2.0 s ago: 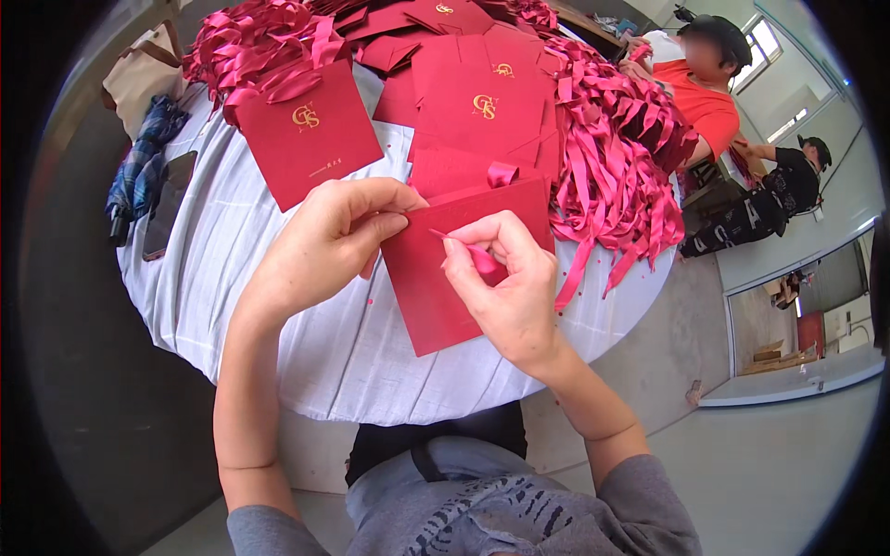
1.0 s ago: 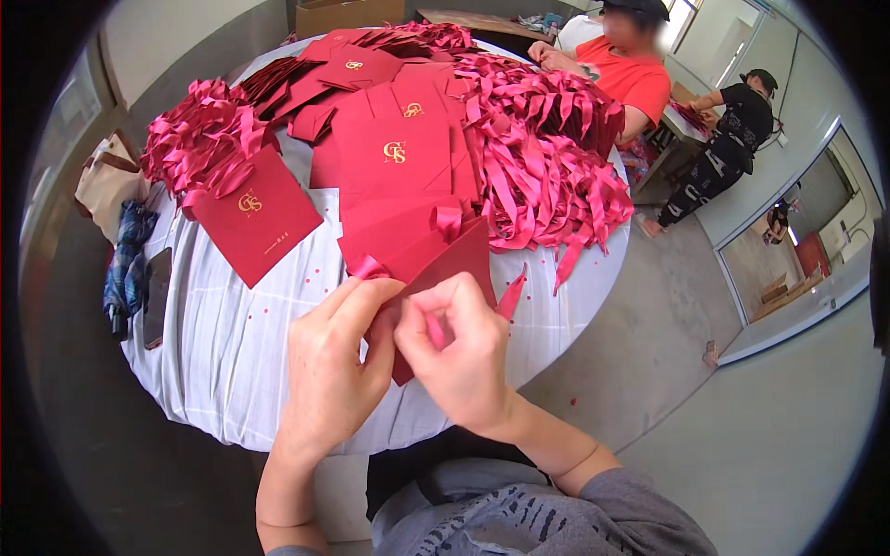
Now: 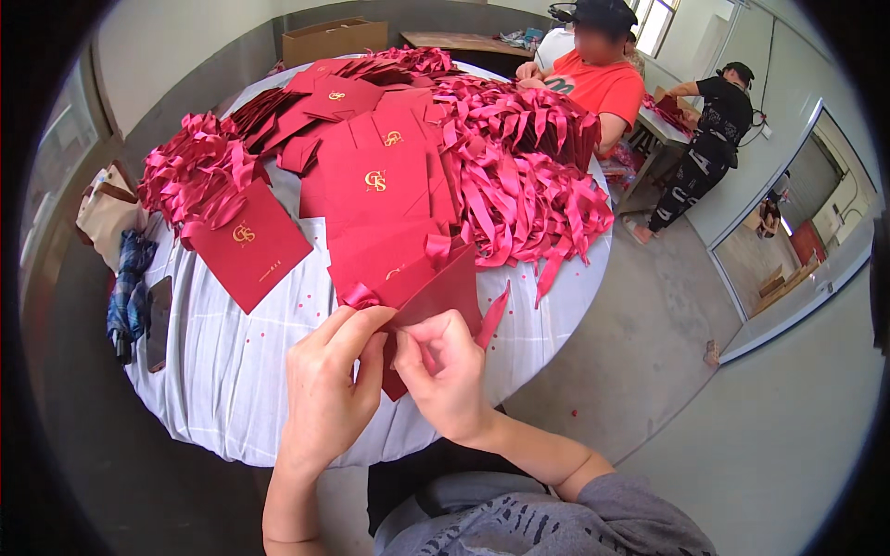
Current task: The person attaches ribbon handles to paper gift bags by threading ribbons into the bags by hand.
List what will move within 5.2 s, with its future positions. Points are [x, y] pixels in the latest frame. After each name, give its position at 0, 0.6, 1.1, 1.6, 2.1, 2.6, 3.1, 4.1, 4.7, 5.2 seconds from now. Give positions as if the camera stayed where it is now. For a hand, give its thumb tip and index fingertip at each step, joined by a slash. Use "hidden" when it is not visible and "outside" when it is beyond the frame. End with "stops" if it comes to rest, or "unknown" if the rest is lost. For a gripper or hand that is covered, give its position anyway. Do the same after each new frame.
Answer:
red paper gift bag: [434, 306] [398, 340] [407, 344] [421, 338] [432, 322] [422, 326] [438, 314] [429, 310] [422, 329] [423, 332]
pink satin ribbon: [473, 334] [421, 335] [443, 378] [451, 365] [422, 353] [433, 347] [439, 350] [493, 320] [455, 395] [447, 403]
left hand: [374, 336]/[387, 311] [375, 342]/[385, 315] [374, 346]/[374, 333] [389, 355]/[383, 344] [389, 354]/[386, 345] [383, 341]/[386, 321] [390, 334]/[386, 320] [399, 282]/[401, 259] [412, 293]/[417, 282] [419, 301]/[420, 285]
right hand: [393, 336]/[409, 330] [409, 342]/[415, 306] [390, 319]/[412, 319] [370, 295]/[378, 295] [304, 234]/[312, 243] [357, 206]/[360, 206] [436, 377]/[443, 357] [584, 318]/[586, 303] [451, 304]/[452, 308] [447, 305]/[455, 314]

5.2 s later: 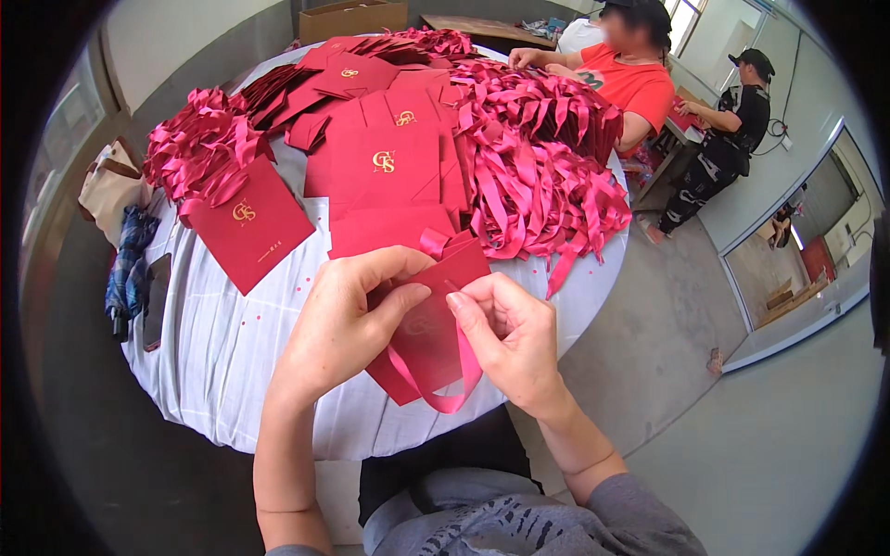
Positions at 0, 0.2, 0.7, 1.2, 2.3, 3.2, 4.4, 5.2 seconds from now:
red paper gift bag: [424, 327] [424, 327] [444, 332] [450, 337] [449, 341] [459, 327] [458, 320] [451, 320]
pink satin ribbon: [445, 403] [444, 405] [463, 397] [472, 393] [466, 380] [440, 231] [441, 230] [460, 216]
left hand: [421, 293]/[424, 275] [424, 298]/[429, 276] [433, 306]/[445, 280] [438, 309]/[453, 281] [440, 321]/[443, 288] [437, 325]/[437, 314] [438, 321]/[446, 311] [415, 325]/[439, 297]
right hand: [452, 299]/[460, 309] [454, 300]/[462, 312] [466, 303]/[482, 309] [460, 304]/[477, 302] [465, 305]/[464, 293] [439, 130]/[440, 146] [434, 251]/[420, 248] [463, 178]/[430, 177]

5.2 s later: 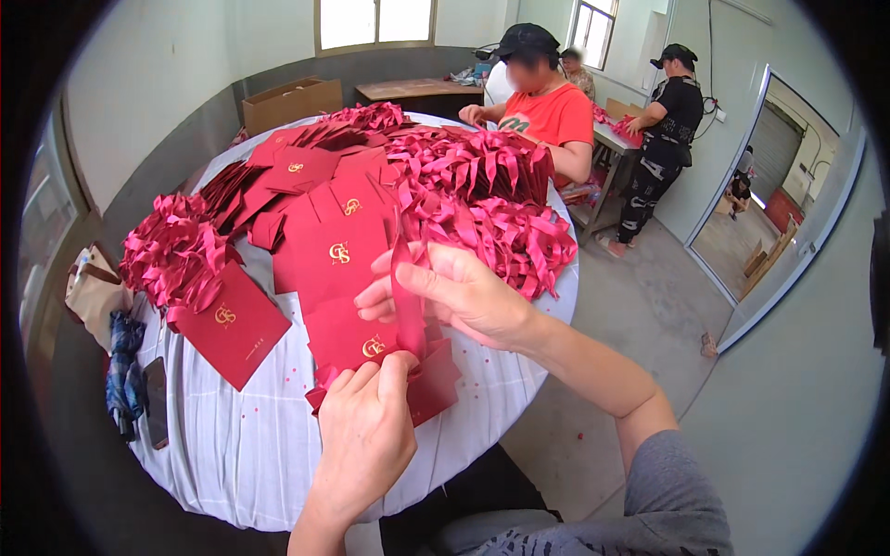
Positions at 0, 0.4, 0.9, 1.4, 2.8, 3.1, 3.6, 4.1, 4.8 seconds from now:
red paper gift bag: [421, 386] [416, 392] [413, 398] [403, 422] [402, 401] [395, 402] [401, 405] [416, 418] [404, 407]
pink satin ribbon: [407, 299] [409, 323] [399, 316] [394, 318] [390, 378] [391, 385] [370, 382] [376, 385] [387, 378]
left hand: [392, 396]/[406, 369] [381, 395]/[389, 364] [388, 381]/[381, 369] [382, 372]/[365, 372] [315, 379]/[294, 377] [358, 391]/[343, 376] [362, 384]/[349, 369] [376, 393]/[362, 376] [354, 392]/[345, 368]
right hand: [402, 267]/[376, 269] [392, 322]/[376, 341] [382, 302]/[371, 328] [377, 317]/[379, 335] [410, 291]/[398, 315] [393, 297]/[390, 317] [335, 360]/[342, 352] [320, 356]/[325, 352] [425, 296]/[422, 350]

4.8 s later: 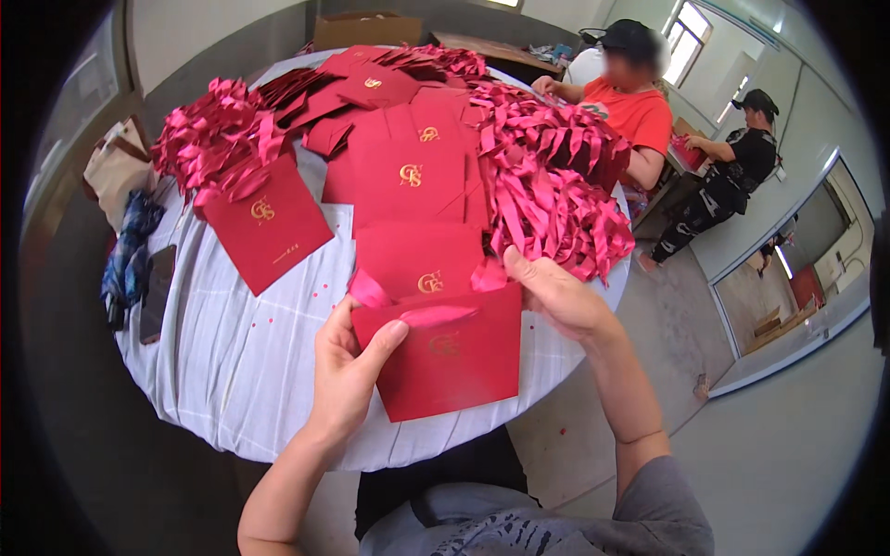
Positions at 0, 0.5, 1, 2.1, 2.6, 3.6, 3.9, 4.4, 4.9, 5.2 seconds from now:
red paper gift bag: [442, 352] [443, 361] [419, 372] [279, 242] stops
pink satin ribbon: [439, 316] [431, 329] [406, 341] [257, 206] stops
red paper gift bag: [421, 264] [421, 264] [421, 264] [421, 264] [483, 293] [549, 335] [572, 344] [543, 327] [511, 323] [501, 313]
left hand: [405, 322]/[398, 293] [395, 346]/[389, 311] [307, 247]/[345, 258] [223, 223]/[180, 192] [377, 268]/[384, 232] [397, 325]/[402, 304] [411, 338]/[430, 311] [387, 350]/[420, 312] [387, 347]/[414, 312] [350, 340]/[359, 328]
right hand: [510, 239]/[480, 296] [462, 276]/[463, 279] [437, 274]/[422, 254] [322, 161]/[334, 136] [759, 354]/[748, 348] [787, 436]/[777, 446] [787, 445]/[773, 460] [794, 424]/[776, 452] [449, 338]/[461, 301] [426, 336]/[441, 314]

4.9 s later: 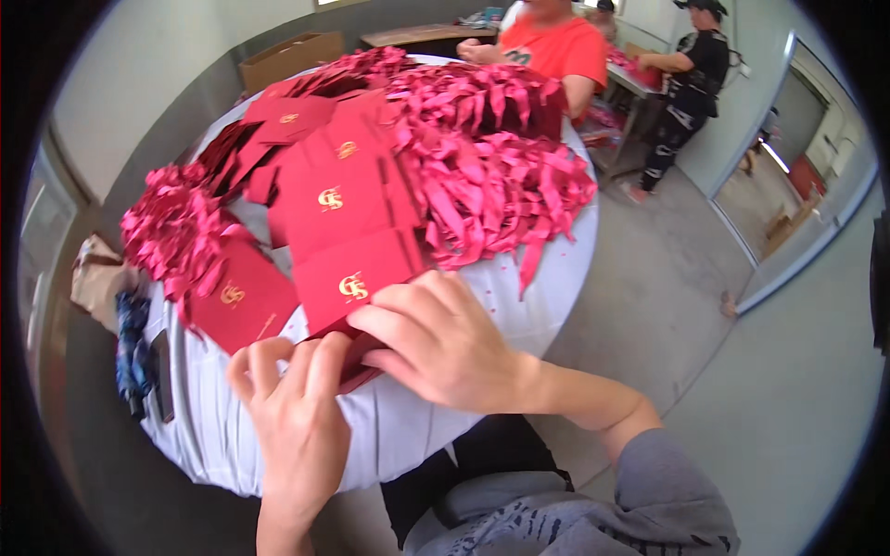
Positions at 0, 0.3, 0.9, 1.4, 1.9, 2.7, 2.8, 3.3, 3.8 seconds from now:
red paper gift bag: [355, 354] [348, 346] [351, 333] [339, 337] [291, 339] [302, 342] [300, 351] [336, 339] [349, 338]
pink satin ribbon: [530, 264] [530, 264] [530, 254] [515, 258] [442, 317] [383, 325] [382, 331] [417, 354] [412, 358]
left hand: [325, 379]/[335, 343] [292, 382]/[293, 370] [290, 360]/[293, 345] [293, 354]/[293, 337] [290, 322]/[291, 302] [306, 330]/[307, 309] [313, 341]/[307, 317] [345, 362]/[345, 340] [356, 362]/[356, 340]
right hand: [378, 356]/[369, 321] [357, 361]/[358, 338] [522, 294]/[519, 282] [457, 305]/[453, 294] [341, 317]/[347, 312] [336, 328]/[352, 325] [342, 334]/[359, 329] [376, 355]/[393, 350] [377, 349]/[393, 346]

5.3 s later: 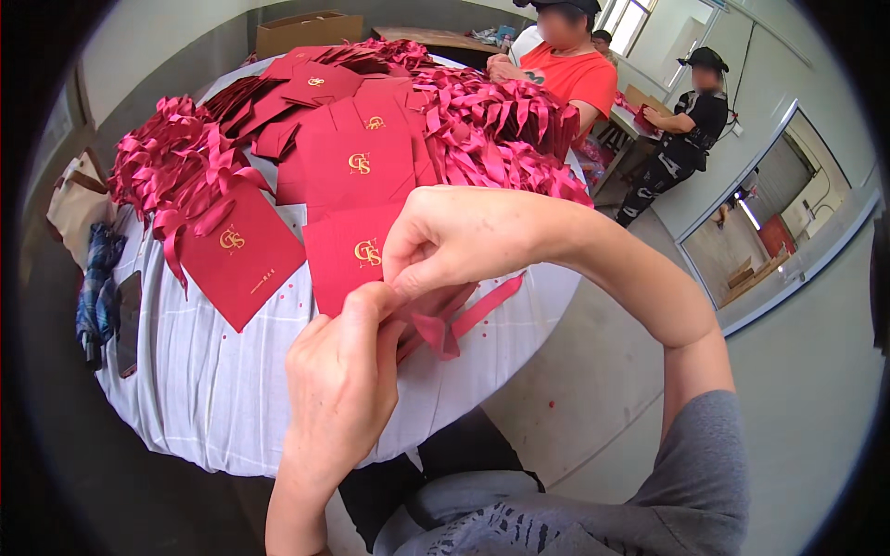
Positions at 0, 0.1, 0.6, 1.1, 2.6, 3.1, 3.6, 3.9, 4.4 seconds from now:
red paper gift bag: [424, 309] [425, 309] [444, 287] [433, 294] [427, 274] [423, 264] [403, 276] [406, 276] [419, 283]
pink satin ribbon: [445, 331] [446, 330] [452, 316] [451, 321] [491, 295] [475, 302] [469, 279] [457, 308] [462, 335]
left hand: [394, 319]/[389, 294] [402, 321]/[395, 300] [417, 322]/[406, 313] [400, 320]/[403, 286] [396, 261]/[398, 242] [379, 246]/[393, 230] [365, 241]/[390, 228] [378, 234]/[395, 231] [402, 261]/[409, 245]
right hand: [403, 293]/[420, 295] [402, 288]/[416, 293] [334, 196]/[334, 211] [452, 270]/[457, 266] [604, 284]/[595, 260] [639, 266]/[611, 216] [638, 262]/[630, 233] [606, 256]/[578, 222] [468, 266]/[464, 243]

